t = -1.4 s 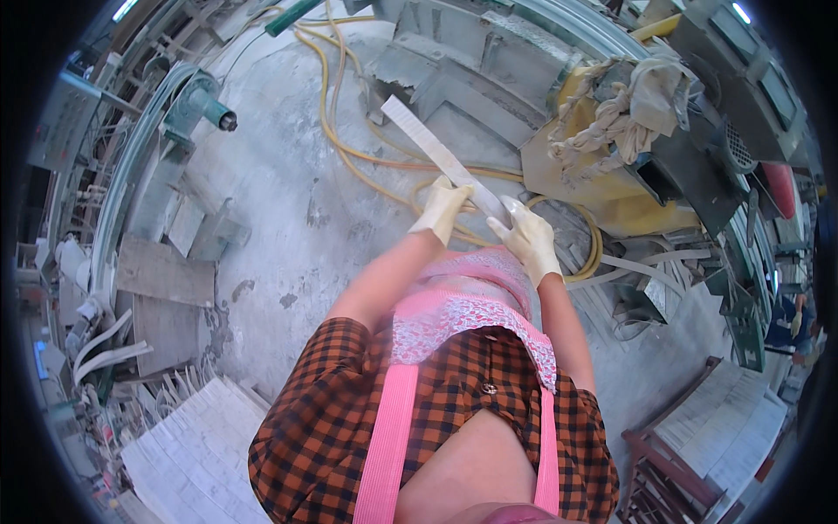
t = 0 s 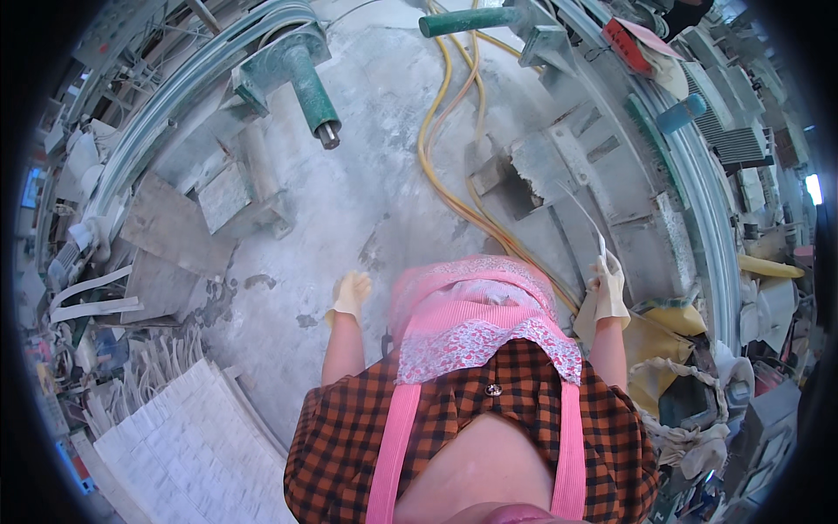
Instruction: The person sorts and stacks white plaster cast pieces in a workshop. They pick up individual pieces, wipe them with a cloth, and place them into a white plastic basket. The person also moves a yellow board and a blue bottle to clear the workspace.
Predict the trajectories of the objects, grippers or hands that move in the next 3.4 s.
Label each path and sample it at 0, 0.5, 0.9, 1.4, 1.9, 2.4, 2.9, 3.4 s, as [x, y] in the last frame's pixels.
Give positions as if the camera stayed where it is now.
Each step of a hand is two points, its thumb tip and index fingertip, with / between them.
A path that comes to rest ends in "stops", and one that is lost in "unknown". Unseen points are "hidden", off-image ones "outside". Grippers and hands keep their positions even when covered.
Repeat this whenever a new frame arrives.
long thin white strip: [593, 228] [601, 156] [596, 91] [589, 85] [590, 99] hidden hidden hidden
left hand: [349, 270]/[354, 271] [359, 249]/[358, 255] [363, 258]/[358, 265] [371, 274]/[363, 280] [389, 260]/[378, 271] [396, 303]/[390, 308] [417, 413]/[418, 407] [397, 474]/[398, 467]
right hand: [600, 257]/[603, 253] [603, 190]/[605, 185] [600, 119]/[607, 120] [593, 104]/[603, 100] [594, 118]/[616, 118] [514, 89]/[517, 76] [398, 180]/[393, 174] [307, 265]/[315, 262]

